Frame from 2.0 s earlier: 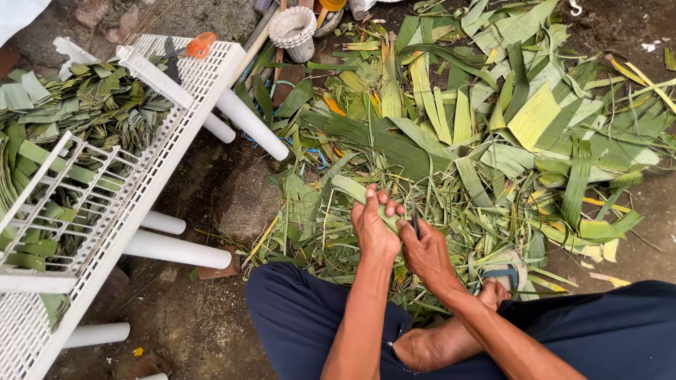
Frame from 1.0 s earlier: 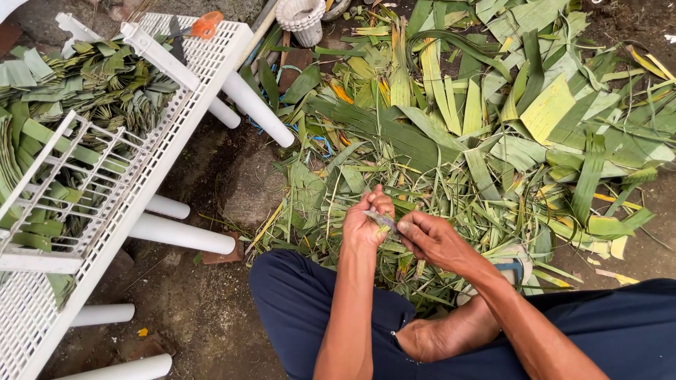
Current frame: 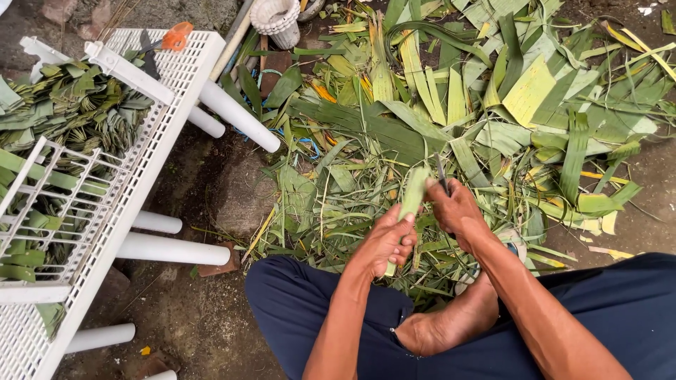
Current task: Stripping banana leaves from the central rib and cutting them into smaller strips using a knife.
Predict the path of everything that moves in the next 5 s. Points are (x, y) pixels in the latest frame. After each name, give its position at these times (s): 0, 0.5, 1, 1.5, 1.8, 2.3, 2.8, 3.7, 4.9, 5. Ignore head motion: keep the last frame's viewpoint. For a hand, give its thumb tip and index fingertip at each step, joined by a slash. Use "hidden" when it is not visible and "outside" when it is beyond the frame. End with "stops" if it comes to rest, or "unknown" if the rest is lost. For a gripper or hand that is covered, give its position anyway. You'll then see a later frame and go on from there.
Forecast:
small knife with black handle: (444, 180) (421, 208) (417, 205) (418, 198) (418, 199) (417, 201) (414, 199) (413, 203) (404, 207) (403, 211)
stack of banana leaf strips: (407, 214) (391, 204) (395, 203) (399, 197) (398, 197) (396, 199) (392, 201) (394, 202) (390, 230) (390, 233)
left hand: (413, 216)/(416, 206) (392, 210)/(393, 198) (391, 210)/(402, 203) (388, 199)/(405, 208) (380, 185)/(405, 208) (375, 183)/(403, 210) (375, 185)/(403, 211) (389, 209)/(401, 212) (389, 213)/(388, 215) (394, 219)/(386, 217)
right hand: (429, 183)/(434, 190) (425, 197)/(405, 187) (423, 200)/(409, 182) (427, 193)/(412, 177) (424, 194)/(410, 178) (420, 196)/(408, 179) (418, 196)/(408, 180) (418, 199)/(405, 184) (408, 214)/(403, 193) (411, 216)/(414, 220)

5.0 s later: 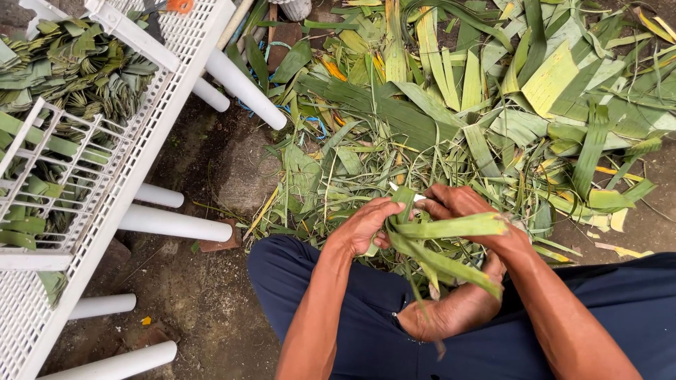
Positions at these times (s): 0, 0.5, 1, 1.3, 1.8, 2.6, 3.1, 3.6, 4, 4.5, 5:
small knife with black handle: (417, 197) (415, 205) (515, 113) (483, 147) (424, 210) (511, 171) (550, 173) (568, 176) (570, 174) hidden hidden
stack of banana leaf strips: (401, 220) (386, 235) (335, 255) (377, 218) (396, 198) (287, 179) outside hidden hidden hidden hidden
bunch of banana leaf strips with ragged ends: hidden hidden hidden hidden hidden (489, 174) (516, 175) (538, 178) (537, 178) (481, 176) (429, 191)
left hand: (407, 205)/(397, 203) (407, 221)/(392, 207) (345, 232)/(351, 230) (361, 175)/(373, 174) (379, 160)/(380, 156) (292, 192)/(300, 196) outside outside (18, 93)/outside (376, 220)/(383, 204) (401, 196)/(407, 210)
right hand: (426, 204)/(428, 207) (424, 211)/(423, 218) (518, 132)/(514, 144) (415, 173)/(399, 197) (403, 219)/(410, 225) (499, 186)/(515, 202) (520, 189)/(516, 190) (545, 196)/(554, 216) (546, 193)/(548, 205) (489, 202)/(486, 207) (435, 199)/(428, 202)

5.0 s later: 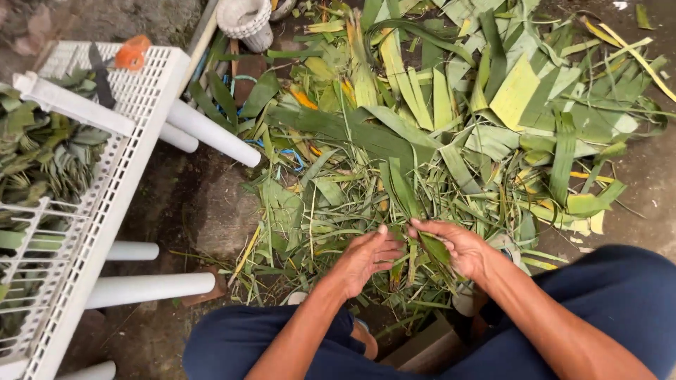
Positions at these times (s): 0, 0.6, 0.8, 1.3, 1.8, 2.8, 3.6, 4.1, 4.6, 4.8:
small knife with black handle: hidden (385, 230) (379, 232) (430, 227) (440, 222) (411, 229) (485, 196) (418, 226) (455, 198) (415, 232)
bunch of banana leaf strips with ragged ends: (414, 214) (372, 236) (364, 237) (361, 228) (404, 212) (360, 211) (351, 210) (356, 209) (339, 208) (352, 208)
left hand: (385, 225)/(393, 235) (355, 197)/(364, 205) (340, 191)/(355, 184) (365, 215)/(373, 211) (377, 231)/(365, 211) (368, 197)/(387, 192) (356, 197)/(362, 186) (360, 198)/(371, 181) (341, 196)/(347, 188) (351, 192)/(356, 188)
right hand: (422, 222)/(414, 226) (364, 241)/(382, 249) (368, 247)/(384, 257) (428, 195)/(401, 234) (415, 224)/(412, 231) (389, 239)/(388, 226) (456, 188)/(460, 185) (396, 240)/(395, 234) (436, 200)/(447, 193) (392, 238)/(393, 226)

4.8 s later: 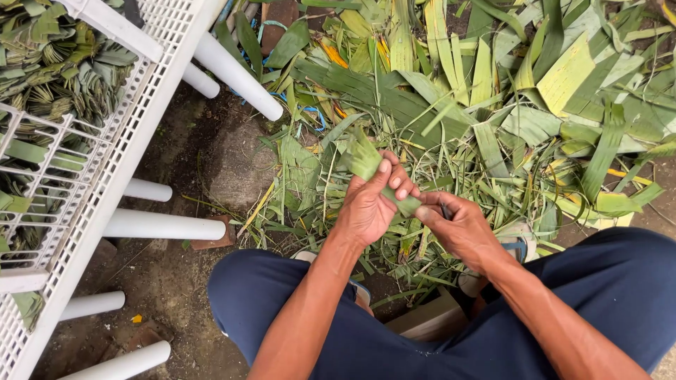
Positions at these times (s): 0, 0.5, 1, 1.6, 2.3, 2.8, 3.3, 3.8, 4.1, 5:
small knife with black handle: (445, 211) (466, 192) (463, 194) (461, 192) (465, 190) (470, 185) (471, 186) (459, 190) (465, 186) (468, 182)
bunch of banana leaf strips with ragged ends: (382, 179) (393, 173) (394, 179) (423, 213) (426, 207) (430, 198) (432, 199) (427, 195) (403, 188) (401, 167)
left hand: (386, 162)/(391, 158) (409, 183)/(410, 158) (403, 184)/(409, 168) (434, 221)/(413, 203) (434, 218)/(414, 217) (429, 217)/(414, 218) (430, 216)/(428, 208) (434, 213)/(435, 203) (411, 183)/(422, 169) (413, 177)/(407, 141)
right hand: (420, 214)/(420, 204) (445, 191)/(442, 197) (436, 195)/(436, 188) (437, 195)/(440, 198) (437, 193)/(441, 192) (440, 187)/(448, 185) (440, 185)/(448, 182) (431, 197)/(438, 189) (437, 182)/(440, 178) (446, 183)/(441, 186)

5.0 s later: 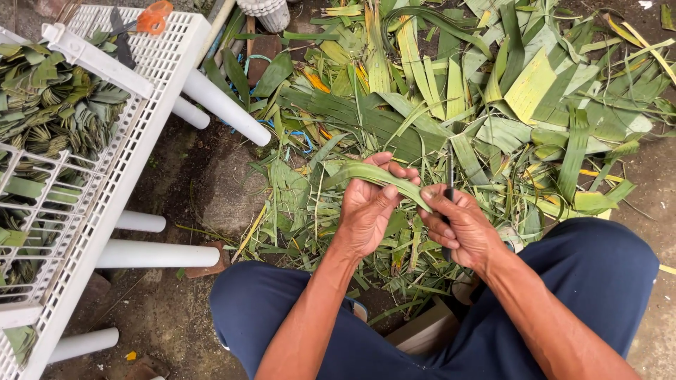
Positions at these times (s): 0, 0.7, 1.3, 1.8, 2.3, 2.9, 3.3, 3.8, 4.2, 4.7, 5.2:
small knife with black handle: (449, 190) (420, 223) (404, 227) (408, 226) (415, 215) (440, 197) (439, 199) (411, 225) (440, 218) (442, 229) (448, 187)
bunch of banana leaf strips with ragged ends: (386, 179) (372, 175) (376, 180) (376, 180) (374, 179) (361, 175) (366, 181) (342, 172) (373, 178) (426, 215) (428, 179)
left hand: (396, 187)/(389, 154) (362, 172)/(360, 153) (381, 179)/(379, 157) (384, 181)/(379, 156) (385, 181)/(376, 155) (389, 187)/(379, 157) (386, 195)/(385, 164) (349, 170)/(355, 162) (380, 193)/(392, 189) (419, 222)/(426, 222) (415, 175)/(439, 192)
right hand: (428, 192)/(425, 195) (441, 206)/(415, 209) (421, 198)/(402, 206) (426, 192)/(405, 200) (436, 189)/(415, 192) (463, 178)/(420, 196) (413, 199)/(412, 207) (388, 222)/(386, 230) (438, 196)/(418, 195) (448, 220)/(428, 207) (451, 179)/(432, 165)

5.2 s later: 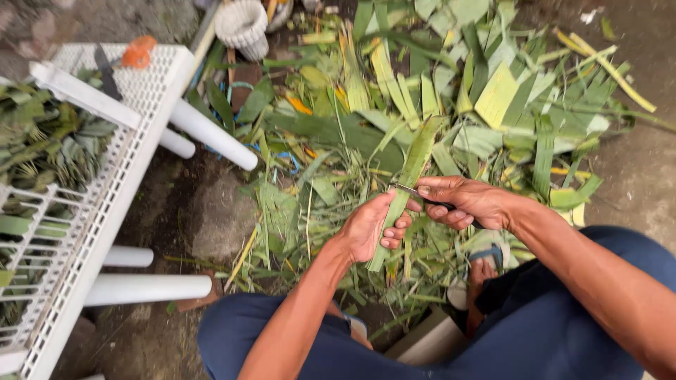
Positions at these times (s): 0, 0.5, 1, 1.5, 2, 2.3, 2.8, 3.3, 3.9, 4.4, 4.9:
small knife with black handle: (425, 198) (408, 167) (406, 169) (410, 167) (404, 168) (386, 172) (399, 174) (395, 176) (391, 180) (355, 176) hidden
bunch of banana leaf strips with ragged ends: (405, 192) (391, 167) (389, 170) (393, 167) (390, 177) (381, 203) (377, 201) (339, 190) (340, 175) (256, 193) outside
left hand: (392, 189)/(416, 204) (366, 154)/(410, 174) (363, 152)/(408, 175) (365, 152)/(411, 177) (365, 153)/(409, 180) (383, 167)/(402, 186) (388, 180)/(397, 192) (324, 153)/(357, 160) (320, 156)/(338, 153) (266, 199)/(268, 193) outside
right hand: (426, 191)/(408, 179) (415, 164)/(398, 156) (413, 166)/(397, 156) (419, 167)/(401, 154) (414, 175)/(399, 177) (410, 175)/(382, 159) (408, 176)/(400, 148) (485, 139)/(493, 123) (371, 199)/(372, 194) (333, 191)/(339, 203) (407, 152)/(404, 154)

